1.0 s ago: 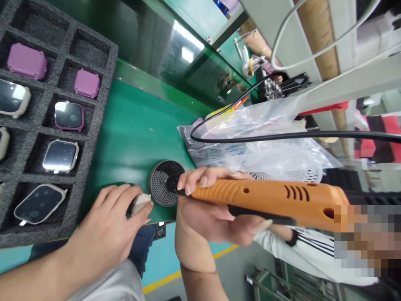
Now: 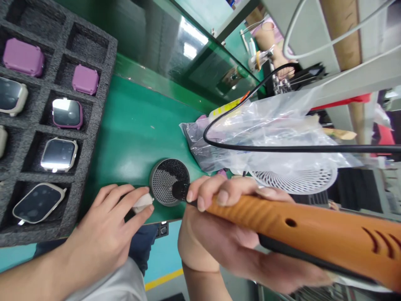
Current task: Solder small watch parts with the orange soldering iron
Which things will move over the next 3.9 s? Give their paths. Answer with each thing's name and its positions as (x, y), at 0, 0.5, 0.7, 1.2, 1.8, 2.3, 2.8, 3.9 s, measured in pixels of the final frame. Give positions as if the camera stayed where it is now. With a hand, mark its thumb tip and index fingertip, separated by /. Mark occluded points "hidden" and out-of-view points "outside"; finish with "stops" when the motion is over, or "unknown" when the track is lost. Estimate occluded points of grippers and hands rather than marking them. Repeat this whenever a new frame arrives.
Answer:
orange corded soldering tool: (298, 230) (263, 232) (254, 224) (236, 223) (257, 233) (274, 204) (265, 201) (219, 218)
left hand: (128, 219)/(152, 208) (129, 211)/(149, 200) (130, 211)/(149, 200) (134, 211)/(149, 199) (126, 213)/(148, 197) (120, 213)/(148, 203) (129, 212)/(148, 202) (132, 215)/(150, 201)
right hand: (335, 261)/(264, 193) (338, 265)/(241, 207) (320, 248)/(229, 200) (242, 217)/(217, 191) (285, 277)/(226, 198) (282, 227)/(237, 177) (289, 232)/(234, 176) (205, 231)/(197, 183)

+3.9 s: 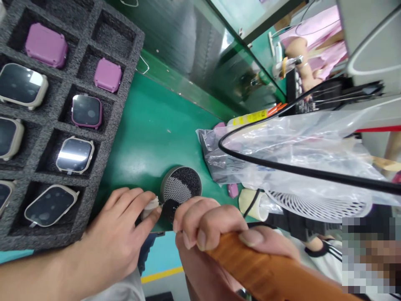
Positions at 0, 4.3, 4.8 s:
cream smartwatch body: (2, 10) outside (150, 193)
left hand: (142, 224)/(161, 211) outside (152, 208)/(170, 201)

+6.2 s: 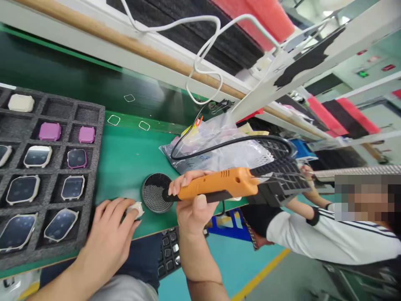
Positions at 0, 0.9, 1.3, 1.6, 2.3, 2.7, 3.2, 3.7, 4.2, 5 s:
orange corded soldering tool: (212, 186) (207, 194) (206, 193) (220, 207) (200, 207) (188, 211) (174, 214) (218, 200) (209, 193) (197, 207)
cream smartwatch body: (136, 210) (144, 220) (144, 219) (142, 219) (143, 219) (143, 219) (143, 218) (142, 213) (144, 217) (144, 216)
left hand: (133, 220)/(139, 214) (143, 227)/(150, 218) (141, 227)/(151, 218) (140, 229)/(151, 219) (141, 228)/(151, 218) (140, 228)/(150, 218) (140, 231)/(149, 218) (139, 230)/(149, 218) (141, 227)/(149, 217) (148, 228)/(151, 217)
right hand: (199, 194)/(206, 175) (211, 208)/(198, 182) (208, 206)/(195, 182) (229, 225)/(204, 191) (226, 231)/(185, 192) (195, 209)/(169, 205) (181, 211)/(164, 223) (231, 216)/(207, 188) (217, 209)/(195, 182) (204, 206)/(188, 195)

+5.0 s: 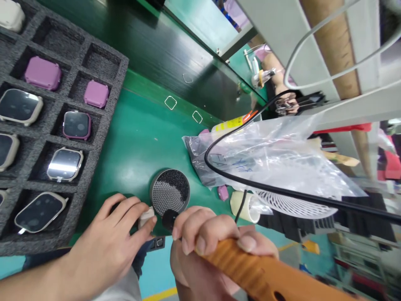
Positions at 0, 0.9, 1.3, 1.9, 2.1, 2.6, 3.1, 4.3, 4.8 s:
orange corded soldering tool: (263, 276) (227, 255) (209, 252) (297, 265) (283, 251) (273, 245) (307, 292) (225, 261) (309, 269)
left hand: (149, 234)/(155, 220) (145, 231)/(155, 218) (145, 231)/(153, 219) (140, 235)/(153, 221) (139, 229)/(149, 219) (137, 227)/(151, 219) (142, 230)/(154, 220) (141, 229)/(153, 219) (139, 233)/(153, 219)
right hand: (274, 275)/(246, 244) (248, 255)/(213, 245) (238, 260)/(189, 251) outside/(256, 224) (298, 288)/(246, 214) (292, 284)/(242, 211) outside/(265, 240) (233, 249)/(185, 247) (308, 300)/(272, 224)

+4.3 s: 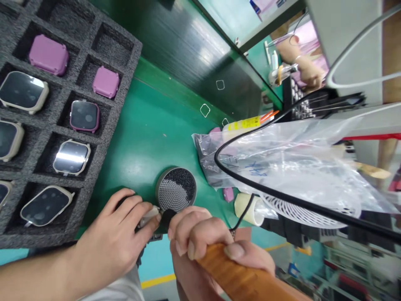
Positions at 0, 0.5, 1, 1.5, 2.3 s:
orange corded soldering tool: (247, 280) outside (312, 262) (308, 260) (287, 296)
right hand: (257, 267)/(200, 257) outside/(309, 247) (321, 294)/(283, 223) outside/(287, 226) outside/(264, 250)

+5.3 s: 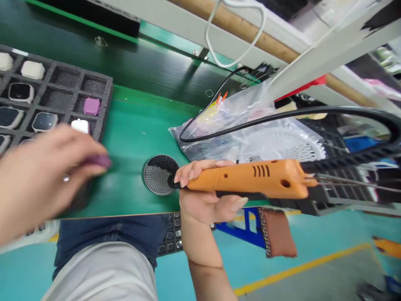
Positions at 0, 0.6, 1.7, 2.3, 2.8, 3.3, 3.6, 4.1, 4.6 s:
orange corded soldering tool: (238, 179) (217, 175) (183, 187) (165, 188) (175, 199) (168, 183) (213, 170) (212, 170) (198, 182)
larger purple smartwatch body: (100, 161) (137, 193) (139, 194) (137, 192) (135, 192) (136, 192) (136, 195) (137, 193) (137, 191)
left hand: (108, 181)/(116, 172) (135, 202)/(141, 193) (139, 207)/(148, 197) (136, 203)/(147, 197) (138, 204)/(147, 195) (136, 203)/(147, 196) (127, 212)/(147, 198) (141, 206)/(144, 196) (138, 207)/(147, 197)
right hand: (248, 198)/(218, 166) (220, 191)/(203, 161) (187, 187)/(176, 171) (169, 176)/(145, 191) (179, 194)/(162, 204) (175, 184)/(160, 174) (219, 183)/(202, 156) (215, 181)/(199, 156) (215, 192)/(193, 166)

